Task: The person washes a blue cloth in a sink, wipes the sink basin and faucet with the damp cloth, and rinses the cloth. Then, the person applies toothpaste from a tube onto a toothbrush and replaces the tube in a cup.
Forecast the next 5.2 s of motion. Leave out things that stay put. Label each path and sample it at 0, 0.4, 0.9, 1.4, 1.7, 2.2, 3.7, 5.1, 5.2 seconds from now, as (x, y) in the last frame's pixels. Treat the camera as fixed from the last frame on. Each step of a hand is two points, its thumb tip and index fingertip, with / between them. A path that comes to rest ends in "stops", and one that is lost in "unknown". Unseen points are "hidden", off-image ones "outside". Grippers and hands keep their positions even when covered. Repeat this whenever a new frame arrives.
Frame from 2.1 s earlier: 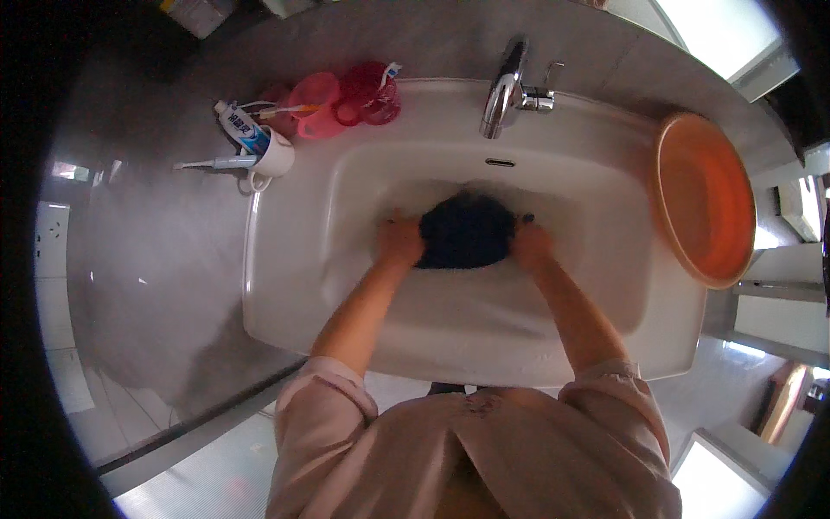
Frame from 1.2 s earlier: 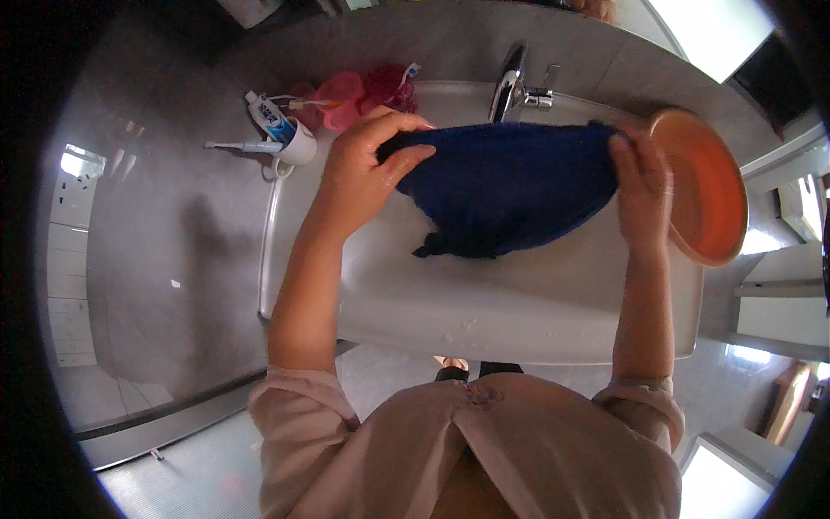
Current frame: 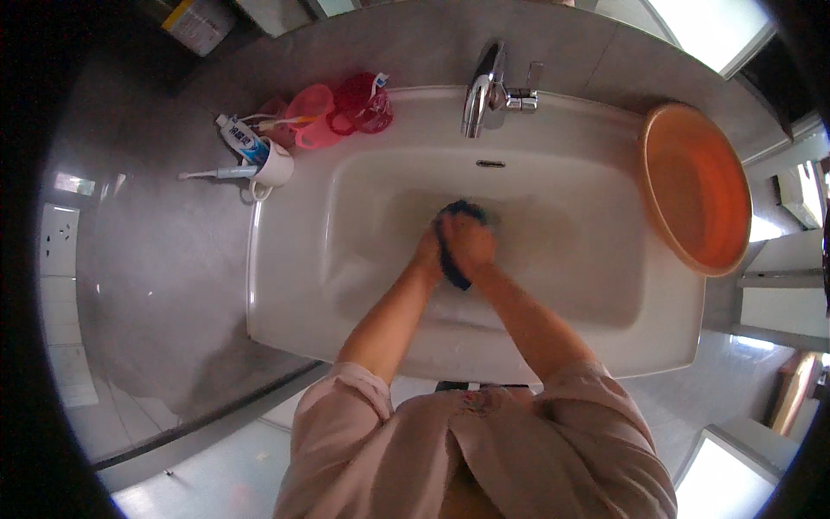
blue cloth: (453, 243) (471, 247) (447, 235) (462, 237) (466, 236) (442, 234) (477, 238) (426, 259) (468, 244)
left hand: (442, 212)/(463, 212) (456, 218)/(463, 229) (427, 221)/(449, 217) (446, 208)/(468, 217) (443, 209)/(460, 214) (427, 213)/(449, 219) (381, 210)/(379, 208) (428, 227)/(444, 230) (474, 218)/(483, 224)
right hand: (440, 223)/(452, 229) (490, 215)/(504, 199) (406, 252)/(419, 245) (463, 229)/(479, 218) (485, 206)/(497, 206) (427, 235)/(441, 224) (566, 223)/(564, 218) (416, 254)/(418, 234) (475, 226)/(481, 214)

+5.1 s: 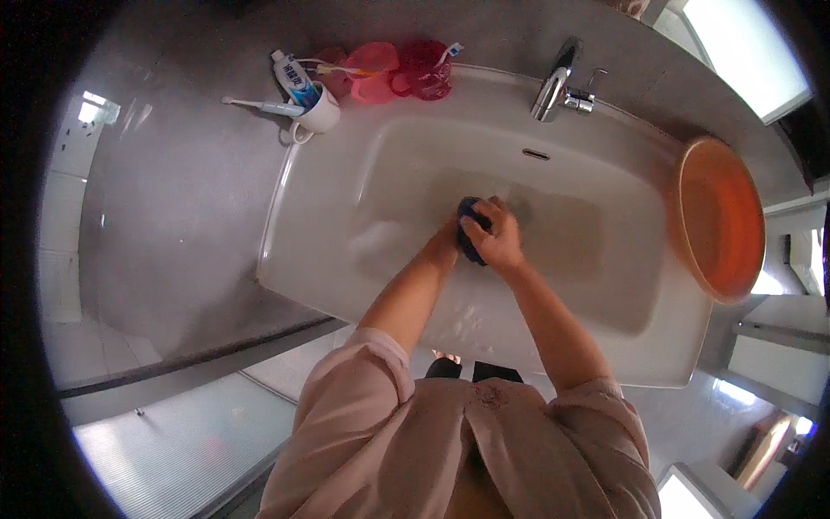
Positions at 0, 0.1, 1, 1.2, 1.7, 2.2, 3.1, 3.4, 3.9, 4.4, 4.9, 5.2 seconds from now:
blue cloth: (471, 230) (511, 228) (529, 243) (535, 238) (530, 232) (529, 238) (480, 259) (435, 262) (513, 265) (509, 216) (510, 222) (510, 223)
left hand: (479, 201)/(493, 208) (523, 204)/(529, 212) (470, 235)/(473, 216) (471, 243)/(480, 227) (202, 187)/(138, 182) (162, 200)/(106, 203) (381, 249)/(383, 233) (384, 255)/(384, 238) (495, 266)/(507, 253) (487, 192)/(473, 176) (500, 193)/(505, 198) (497, 187)/(506, 202)
right hand: (466, 221)/(471, 203) (522, 212)/(530, 203) (538, 284)/(543, 279) (538, 280)/(545, 278) (545, 277)/(550, 273) (544, 281)/(551, 280) (436, 300)/(431, 285) (447, 328)/(434, 314) (542, 287)/(532, 274) (552, 224)/(574, 208) (537, 213)/(554, 203) (514, 215)/(516, 206)

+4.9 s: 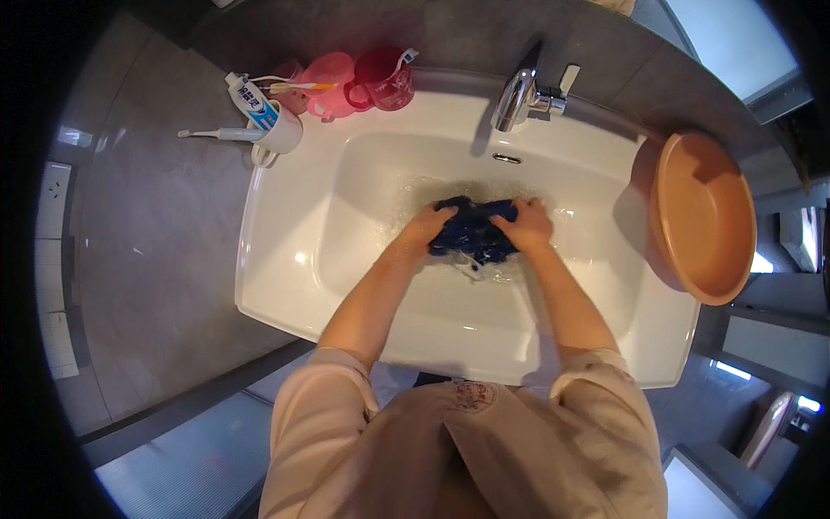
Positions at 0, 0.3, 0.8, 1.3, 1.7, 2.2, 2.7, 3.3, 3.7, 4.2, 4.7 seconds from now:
blue cloth: (472, 230) (473, 231) (474, 218) (476, 224) (452, 244) (475, 223) (495, 228) (440, 227) (439, 242) (457, 212) (460, 229)
left hand: (457, 201)/(465, 205) (454, 194)/(466, 208) (444, 214)/(434, 210) (458, 202)/(466, 209) (450, 200)/(467, 210) (456, 242)/(454, 196) (481, 231)/(493, 212) (405, 203)/(423, 198) (441, 188)/(442, 177) (465, 183)/(455, 163) (440, 190)/(457, 196)
right hand: (500, 217)/(518, 203) (475, 223)/(477, 211) (514, 227)/(538, 200) (503, 213)/(522, 201) (445, 221)/(453, 214) (540, 218)/(555, 200) (521, 210)/(520, 226) (470, 213)/(455, 206) (442, 265)/(432, 248) (456, 254)/(466, 219) (479, 217)/(488, 202)

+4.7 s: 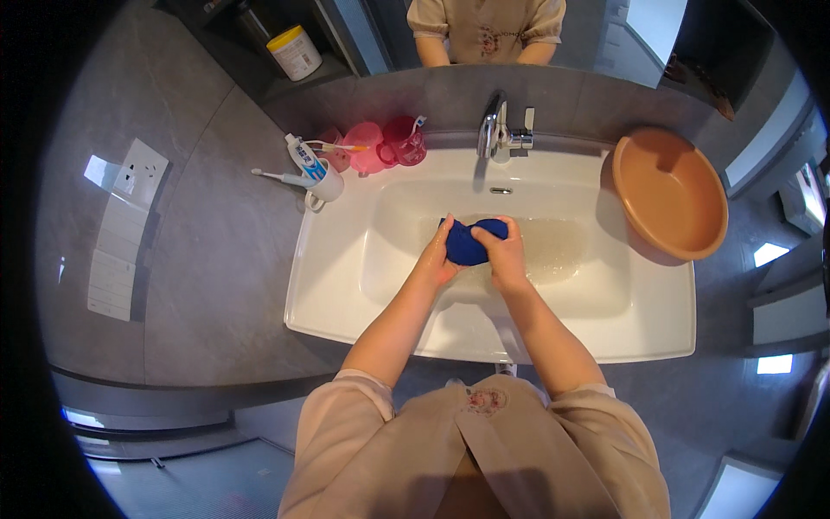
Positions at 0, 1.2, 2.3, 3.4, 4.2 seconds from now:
blue cloth: (469, 241) (435, 252) (365, 293) (366, 291) (368, 285)
left hand: (451, 214)/(465, 220) (441, 229)/(441, 236) (327, 285)/(340, 286) (327, 283)/(341, 285) (334, 277)/(347, 279)
right hand: (481, 227)/(487, 218) (438, 290)/(416, 282) (508, 248)/(504, 237) (511, 245)/(511, 238) (438, 315)/(437, 296)

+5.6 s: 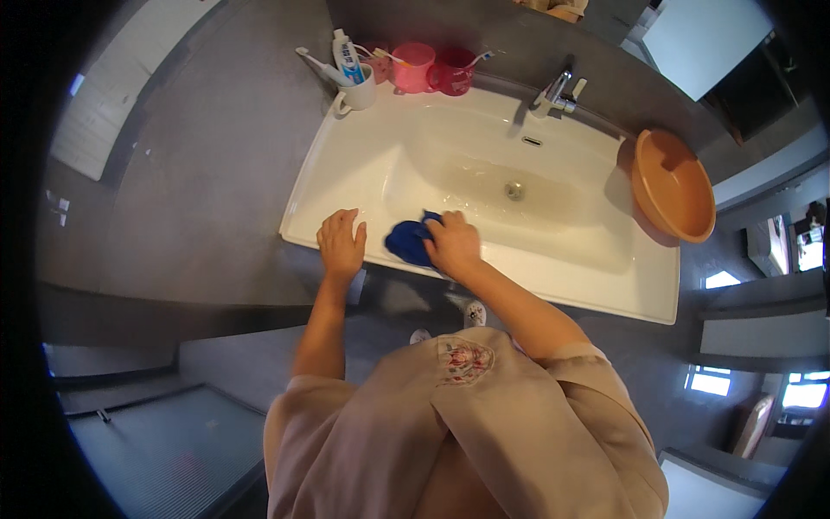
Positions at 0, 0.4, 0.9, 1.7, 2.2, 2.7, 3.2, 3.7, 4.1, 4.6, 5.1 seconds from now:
blue cloth: (412, 240) (370, 236) (398, 130) (356, 179) (376, 194) (397, 125) (535, 135) (571, 140) (591, 208) (502, 190) (531, 220)
left hand: (361, 226)/(354, 212) (327, 214)/(321, 203) (328, 217)/(324, 211) (316, 211)/(303, 203) (317, 213)/(310, 207) (312, 219)/(309, 215) (312, 220)/(311, 217) (311, 221)/(310, 219) (315, 217)/(312, 216) stops
right hand: (431, 241)/(434, 227) (379, 258)/(366, 231) (399, 138)/(406, 120) (351, 217)/(340, 193) (370, 218)/(361, 190) (398, 128)/(391, 121) (546, 144)/(546, 134) (570, 146)/(571, 129) (595, 214)/(594, 195) (503, 190)/(506, 182) (541, 212)/(528, 213)

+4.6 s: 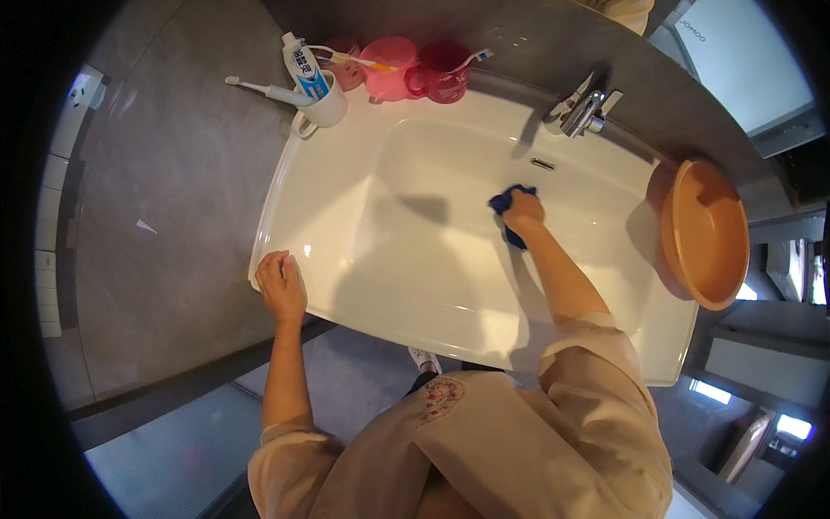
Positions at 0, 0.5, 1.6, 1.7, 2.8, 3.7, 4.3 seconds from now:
blue cloth: (511, 210) (542, 247) (518, 248) (517, 248) (584, 246) (600, 316) (312, 264)
left hand: (290, 259)/(287, 254) (292, 258)/(288, 253) (292, 257)/(290, 254) (293, 256)/(290, 253) (293, 262)/(290, 257) (295, 259)/(291, 254) (261, 253)/(270, 234)
right hand: (511, 211)/(516, 199) (554, 240)/(538, 239) (520, 217)/(529, 208) (521, 217)/(530, 208) (568, 260)/(589, 239) (600, 325)/(589, 304) (315, 302)/(302, 288)

